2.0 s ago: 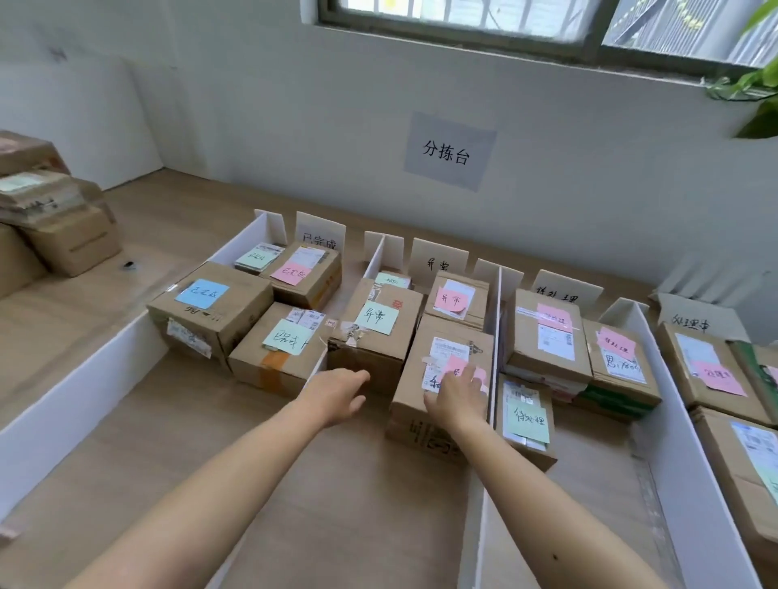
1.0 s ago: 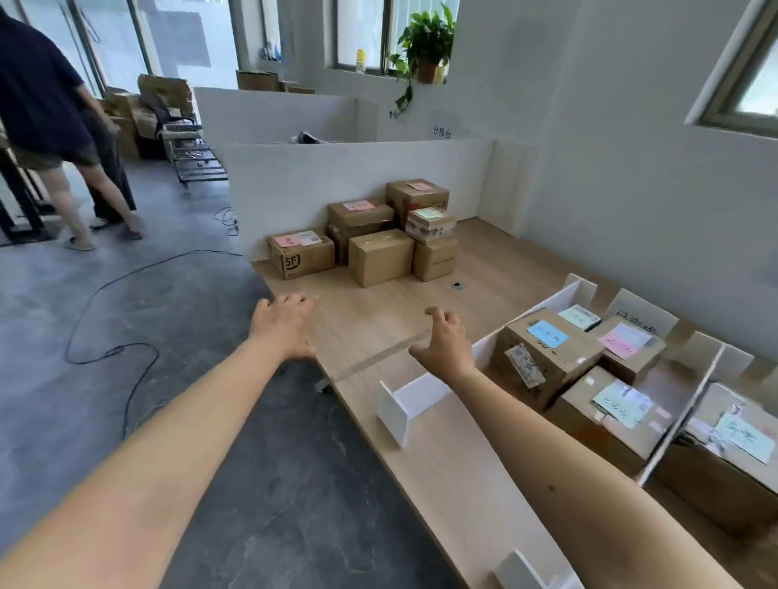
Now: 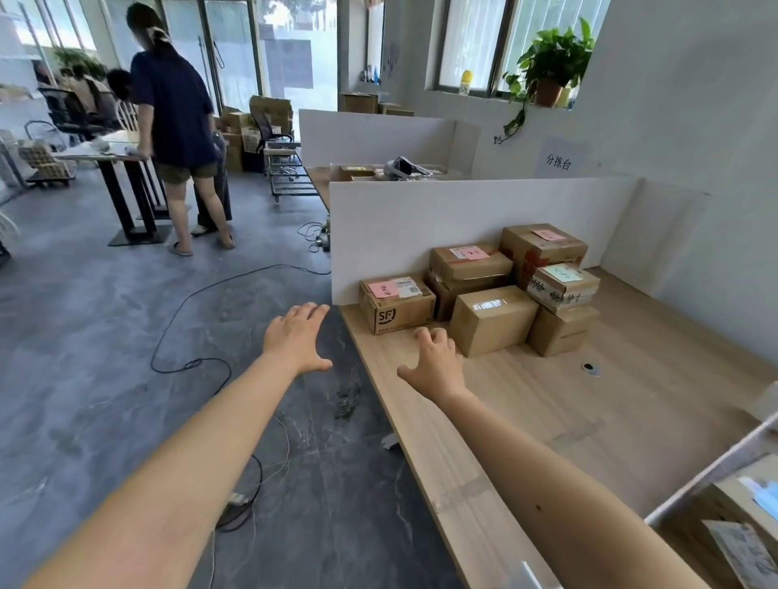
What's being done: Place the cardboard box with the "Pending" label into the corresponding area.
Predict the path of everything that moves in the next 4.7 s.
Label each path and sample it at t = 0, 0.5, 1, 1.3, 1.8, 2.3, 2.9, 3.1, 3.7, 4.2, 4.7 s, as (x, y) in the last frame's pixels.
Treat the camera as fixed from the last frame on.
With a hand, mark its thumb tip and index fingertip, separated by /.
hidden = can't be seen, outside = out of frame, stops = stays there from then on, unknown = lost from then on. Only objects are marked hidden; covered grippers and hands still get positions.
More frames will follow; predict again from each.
SF cardboard box with pink Pending (待处理) note: (396, 304) (396, 304) (396, 304) (396, 304) (394, 302) (402, 303) (404, 311) (403, 312) (437, 315) (508, 360) (739, 562)
left hand: (337, 360)/(326, 298) (347, 323)/(339, 276) (350, 314)/(353, 266) (355, 306)/(364, 268) (355, 306)/(375, 277) (369, 292)/(390, 276) (372, 310)/(392, 284) (372, 314)/(392, 287) (398, 324)/(417, 292) (450, 384)/(471, 331) (619, 578)/(679, 504)
right hand: (400, 366)/(415, 335) (406, 327)/(420, 302) (396, 311)/(411, 293) (385, 302)/(404, 291) (374, 302)/(398, 299) (368, 304)/(397, 294) (376, 317)/(406, 298) (374, 311)/(406, 297) (411, 331)/(434, 311) (469, 403)/(503, 362) outside

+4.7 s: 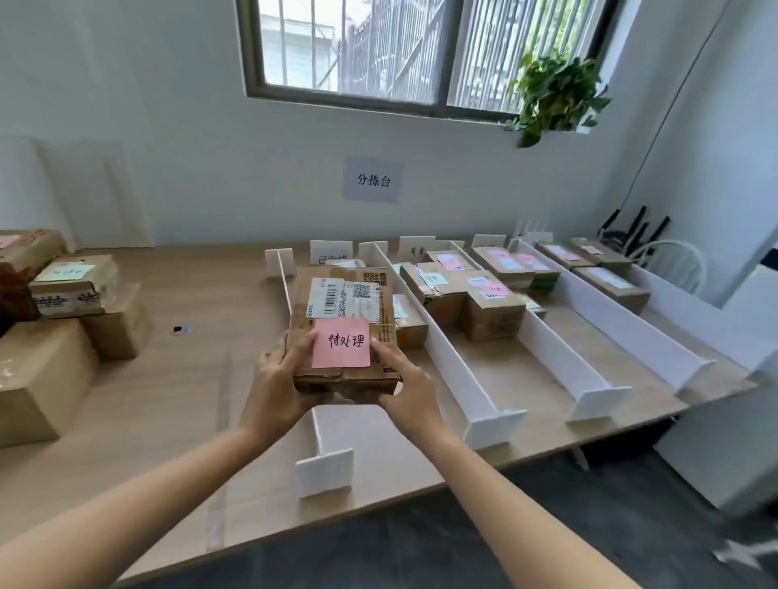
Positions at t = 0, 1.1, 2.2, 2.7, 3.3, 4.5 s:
SF cardboard box with pink Pending (待处理) note: (344, 333) (560, 287) (681, 285) (661, 295) (617, 310) (582, 288)
left hand: (339, 389)/(318, 333) (539, 328)/(537, 287) (660, 323)/(651, 288) (642, 332)/(633, 304) (602, 339)/(591, 323) (568, 318)/(556, 304)
right hand: (370, 390)/(369, 339) (584, 334)/(578, 298) (711, 320)/(688, 291) (675, 326)/(662, 301) (630, 337)/(616, 320) (590, 304)/(579, 304)

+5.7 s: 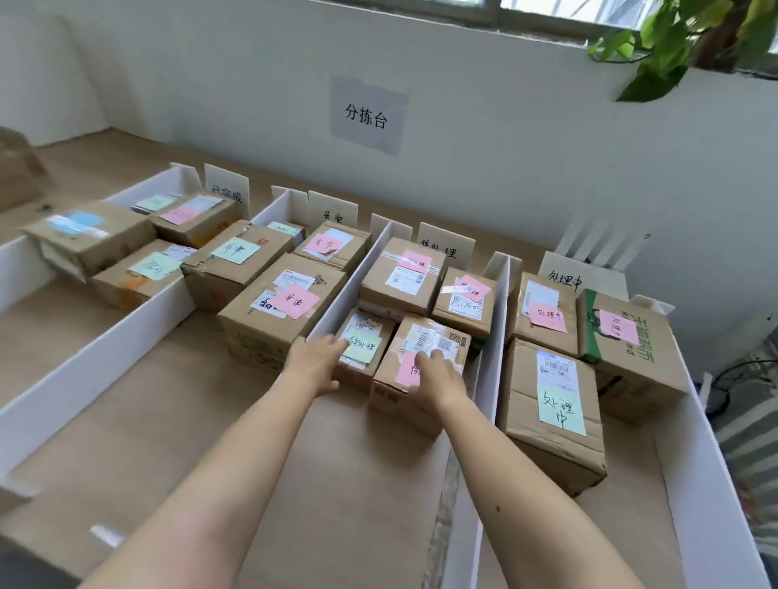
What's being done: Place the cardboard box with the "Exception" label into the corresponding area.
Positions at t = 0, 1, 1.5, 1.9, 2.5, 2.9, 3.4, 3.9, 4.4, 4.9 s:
SF cardboard box with pink Pending (待处理) note: (421, 369) (342, 351) hidden hidden hidden hidden hidden hidden hidden hidden
left hand: (341, 377)/(345, 340) outside outside outside outside outside outside outside outside outside
right hand: (413, 385)/(418, 366) outside outside outside outside outside outside outside outside outside

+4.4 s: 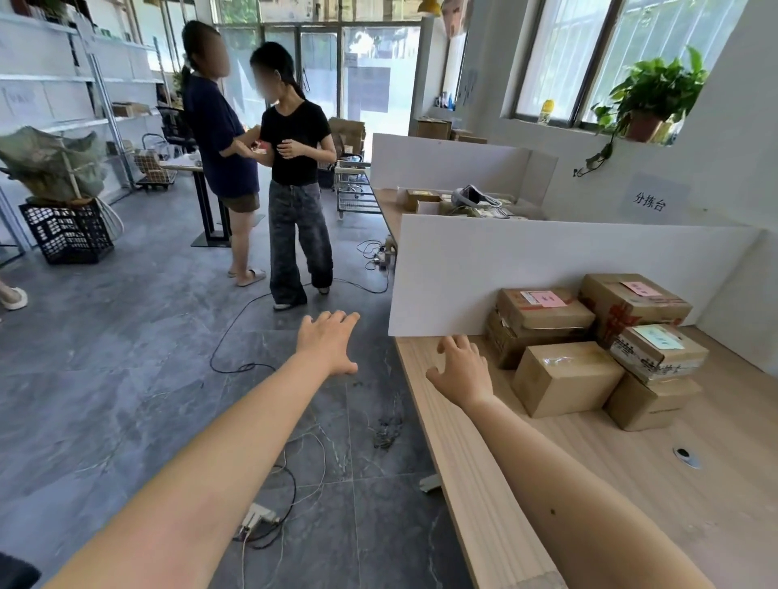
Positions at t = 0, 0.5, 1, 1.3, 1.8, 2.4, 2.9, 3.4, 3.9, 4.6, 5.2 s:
red-striped cardboard box with pink Exception (异常) note: (545, 310) (545, 310) (545, 310) (545, 310) (545, 310) (542, 308) (545, 312) (546, 316) (562, 315) (660, 384) outside
left hand: (360, 362)/(356, 306) (358, 335)/(354, 293) (403, 319)/(402, 285) (436, 305)/(441, 278) (483, 307)/(488, 282) (512, 292)/(512, 284) (518, 297)/(518, 288) (528, 304)/(523, 291) (540, 300)/(538, 285) (598, 383)/(610, 355) outside
right hand: (432, 368)/(439, 351) (432, 356)/(439, 338) (468, 342)/(477, 325) (489, 330)/(498, 314) (528, 323)/(541, 311) (534, 311)/(554, 311) (527, 310)/(554, 312) (533, 316)/(557, 318) (547, 320)/(573, 320) (632, 409)/(679, 397) outside

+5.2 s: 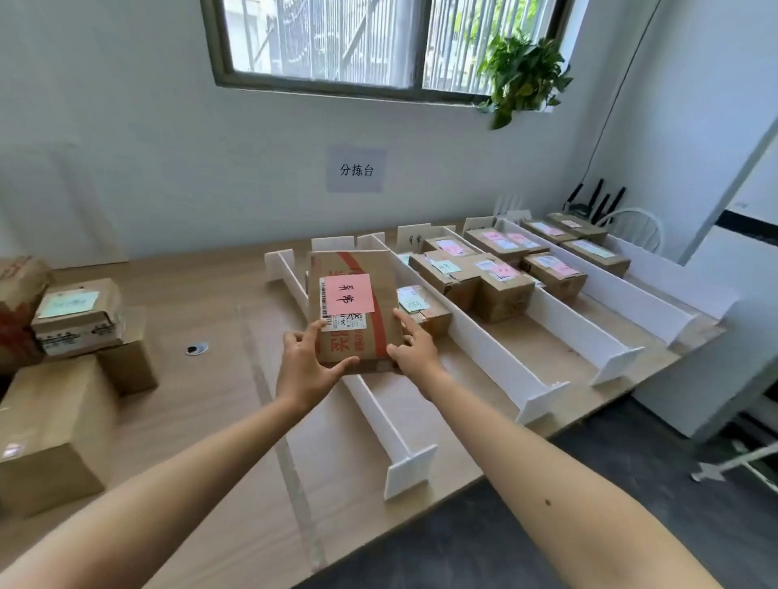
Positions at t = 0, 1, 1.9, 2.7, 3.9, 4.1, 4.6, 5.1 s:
red-striped cardboard box with pink Exception (异常) note: (354, 310) (482, 277) (523, 285) (564, 294) (510, 313) (509, 316) (506, 327) (500, 331)
left hand: (354, 359)/(325, 319) (482, 308)/(458, 277) (522, 310)/(503, 283) (567, 319)/(545, 294) (522, 335)/(497, 317) (522, 337)/(496, 317) (511, 348)/(492, 328) (504, 352)/(485, 334)
right hand: (387, 348)/(392, 310) (507, 308)/(514, 284) (550, 308)/(553, 289) (599, 310)/(589, 291) (540, 326)/(527, 310) (538, 330)/(525, 314) (538, 347)/(523, 329) (533, 349)/(516, 333)

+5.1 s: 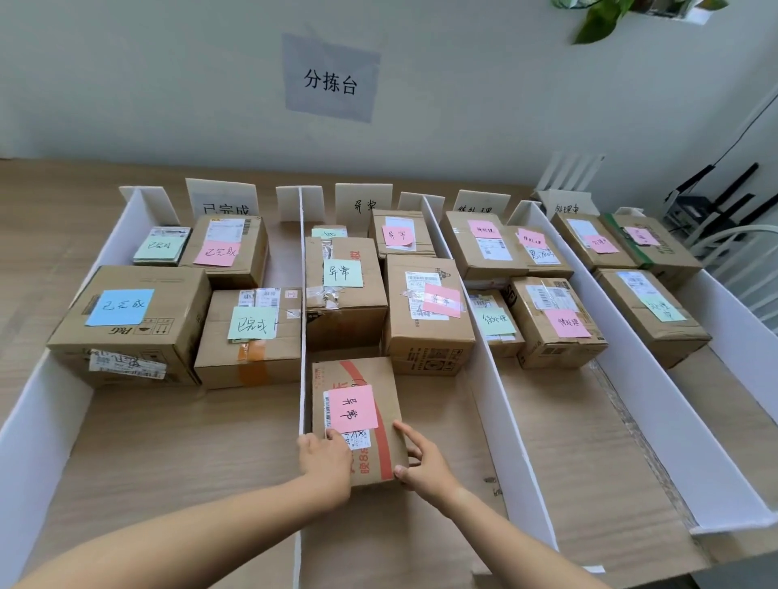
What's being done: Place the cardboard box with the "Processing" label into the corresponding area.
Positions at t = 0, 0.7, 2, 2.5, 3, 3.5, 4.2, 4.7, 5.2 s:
left hand: (333, 466)/(325, 417) (330, 477)/(328, 432) outside outside unknown
right hand: (397, 473)/(395, 425) (393, 471)/(392, 424) outside/(109, 586) outside outside outside outside outside outside

